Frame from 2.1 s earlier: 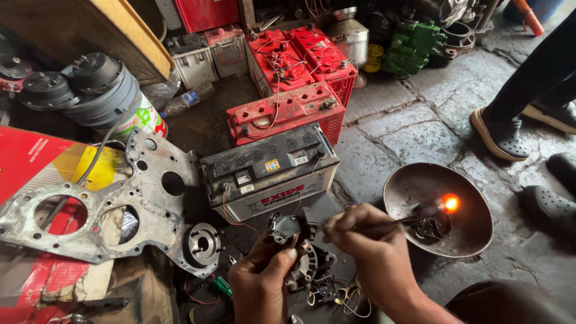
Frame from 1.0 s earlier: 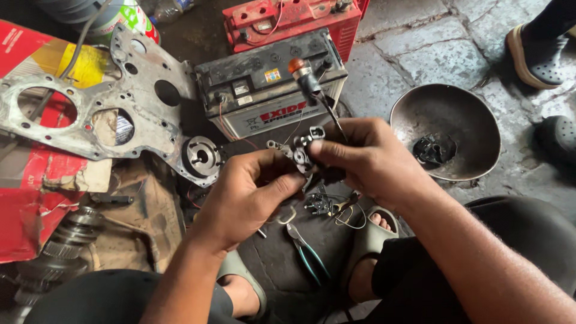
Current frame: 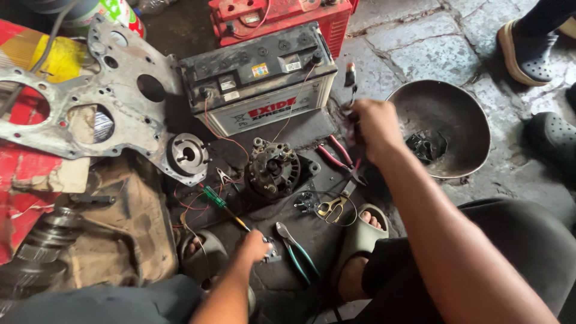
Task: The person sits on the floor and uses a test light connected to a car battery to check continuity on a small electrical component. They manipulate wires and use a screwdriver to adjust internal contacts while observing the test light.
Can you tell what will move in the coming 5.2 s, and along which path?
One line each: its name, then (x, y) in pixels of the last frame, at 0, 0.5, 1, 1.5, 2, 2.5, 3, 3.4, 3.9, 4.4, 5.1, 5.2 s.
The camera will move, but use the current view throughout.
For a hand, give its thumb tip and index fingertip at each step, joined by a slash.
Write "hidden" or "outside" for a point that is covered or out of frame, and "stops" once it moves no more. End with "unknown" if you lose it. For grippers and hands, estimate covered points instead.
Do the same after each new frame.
test light with amber bulb: (352, 91) (358, 166) (353, 172) (362, 175) stops
small metal-faced voltage regulator: (269, 250) (245, 223) (249, 226) (269, 240) stops
black plastic regulator with brush holder: (307, 203) (307, 203) (307, 203) (307, 201) (337, 173) (358, 119) (352, 105) (294, 157) (269, 202) (265, 197) (273, 185) (273, 185)
left hand: (280, 243)/(266, 239) (243, 205)/(234, 216) (244, 201)/(242, 204) (276, 238)/(271, 228) (246, 207)/(243, 203) (247, 152)/(234, 146) (271, 140)/(272, 129) (247, 178)/(255, 152) (256, 239)/(263, 215) (257, 238)/(260, 217) (271, 229)/(249, 159) (275, 227)/(254, 158)
right hand: (353, 103)/(343, 108) (346, 163)/(342, 166) (352, 169)/(357, 173) (306, 200)/(314, 194) (340, 170)/(348, 164) (360, 110)/(355, 105) (352, 95)/(343, 85) (302, 156)/(297, 150) (295, 218)/(301, 213) (289, 218)/(297, 214) (300, 196)/(307, 196) (300, 195)/(306, 197)

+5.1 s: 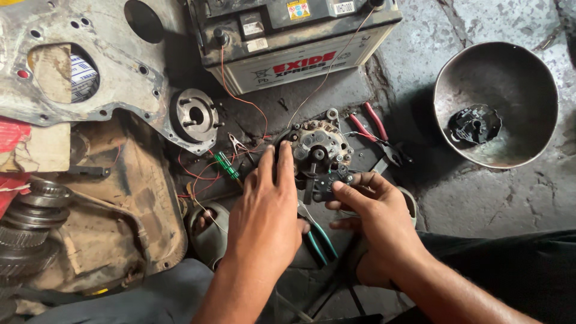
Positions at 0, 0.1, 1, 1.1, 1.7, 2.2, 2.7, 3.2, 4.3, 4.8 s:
black plastic regulator with brush holder: (326, 185) (325, 184) (318, 180) (318, 179) (317, 188) (318, 183) (317, 179) (321, 175) (328, 175) (330, 165)
left hand: (305, 225)/(282, 137) (310, 223)/(289, 135) (302, 205)/(310, 131) (303, 205)/(310, 132) (306, 203)/(314, 132) (307, 199)/(321, 131) (306, 194)/(325, 142) (307, 190)/(323, 138) (317, 186)/(318, 138) (322, 167)/(308, 120)
right hand: (340, 184)/(346, 183) (340, 183)/(344, 183) (334, 182)/(339, 182) (334, 180)/(337, 181) (331, 188)/(336, 190) (332, 185)/(335, 187) (329, 183)/(334, 184) (331, 177)/(334, 181) (335, 169)/(342, 173) (332, 162)/(344, 166)

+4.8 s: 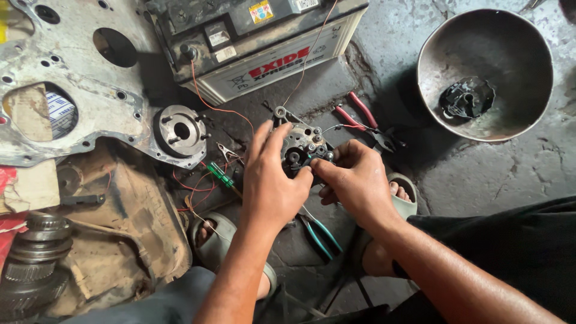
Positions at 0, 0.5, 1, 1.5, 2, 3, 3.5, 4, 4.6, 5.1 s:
black plastic regulator with brush holder: (314, 165) (315, 164) (323, 159) (324, 156) (339, 157) (327, 151) (322, 148) (318, 156) (323, 151) (318, 156)
open car alternator: (296, 155) (296, 151) (297, 144) (300, 139) (325, 142) (312, 139) (304, 135) stops
left hand: (306, 168)/(284, 123) (305, 161)/(282, 115) (311, 155)/(281, 111) (315, 154)/(281, 115) (317, 141)/(293, 113) (318, 150)/(288, 113) (297, 140)/(284, 116) (317, 148)/(287, 117) (318, 150)/(287, 117) (313, 144)/(287, 115)
right hand: (315, 161)/(329, 164) (315, 155)/(330, 162) (354, 106)/(357, 129) (331, 198)/(342, 199) (240, 204)/(239, 194) (353, 165)/(348, 157) (330, 128)/(324, 117) (323, 135)/(333, 131) (340, 122)/(341, 112) (327, 140)/(332, 133)

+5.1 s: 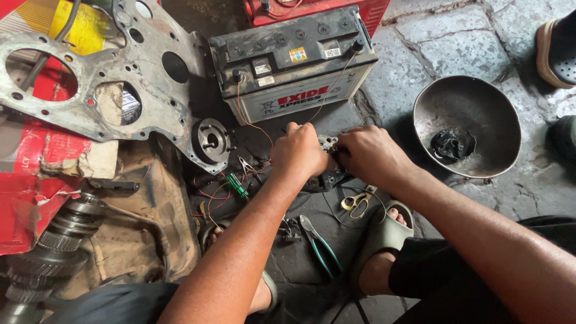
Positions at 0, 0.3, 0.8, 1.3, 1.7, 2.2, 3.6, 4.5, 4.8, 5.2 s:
black plastic regulator with brush holder: (332, 173) (332, 173) (336, 173) (343, 162) (339, 169) stops
open car alternator: (324, 155) (324, 155) (330, 156) (336, 153) (330, 154) (328, 155) stops
right hand: (342, 157)/(346, 153) (343, 155)/(345, 145) (349, 185)/(348, 173) (343, 187)/(341, 178) (341, 186)/(336, 178) (333, 184)/(346, 189) (334, 178)/(347, 187) (335, 187)/(332, 178) (336, 187)/(332, 179) (339, 192)/(333, 182)

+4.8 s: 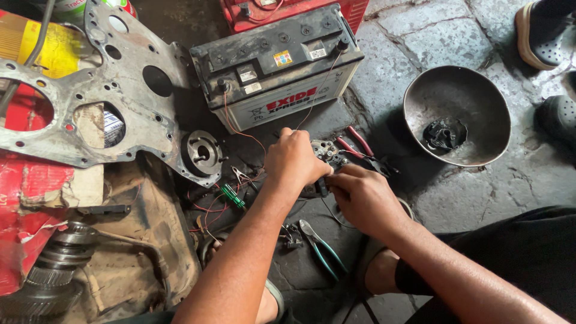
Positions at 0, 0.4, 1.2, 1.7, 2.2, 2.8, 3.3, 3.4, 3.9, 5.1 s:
black plastic regulator with brush holder: (328, 174) (332, 174) (330, 173) (325, 162) (319, 158) (331, 171) (329, 172) (329, 174) (331, 172) (330, 163)
open car alternator: (320, 157) (319, 158) (319, 157) (308, 157) (303, 157) (307, 168) (306, 168) (306, 168) (306, 168) (309, 161)
left hand: (328, 170)/(304, 144) (329, 171)/(303, 144) (329, 171)/(303, 142) (325, 161)/(274, 151) (321, 160)/(272, 159) (326, 168)/(281, 166) (325, 171)/(280, 166) (325, 171)/(281, 166) (325, 168)/(283, 164) (327, 165)/(279, 160)
right hand: (333, 190)/(329, 182) (336, 195)/(329, 186) (329, 183)/(341, 189) (335, 169)/(339, 166) (328, 161)/(343, 169) (346, 156)/(355, 183) (341, 201)/(343, 182) (340, 197)/(341, 185) (343, 195)/(342, 179) (332, 174)/(350, 180)

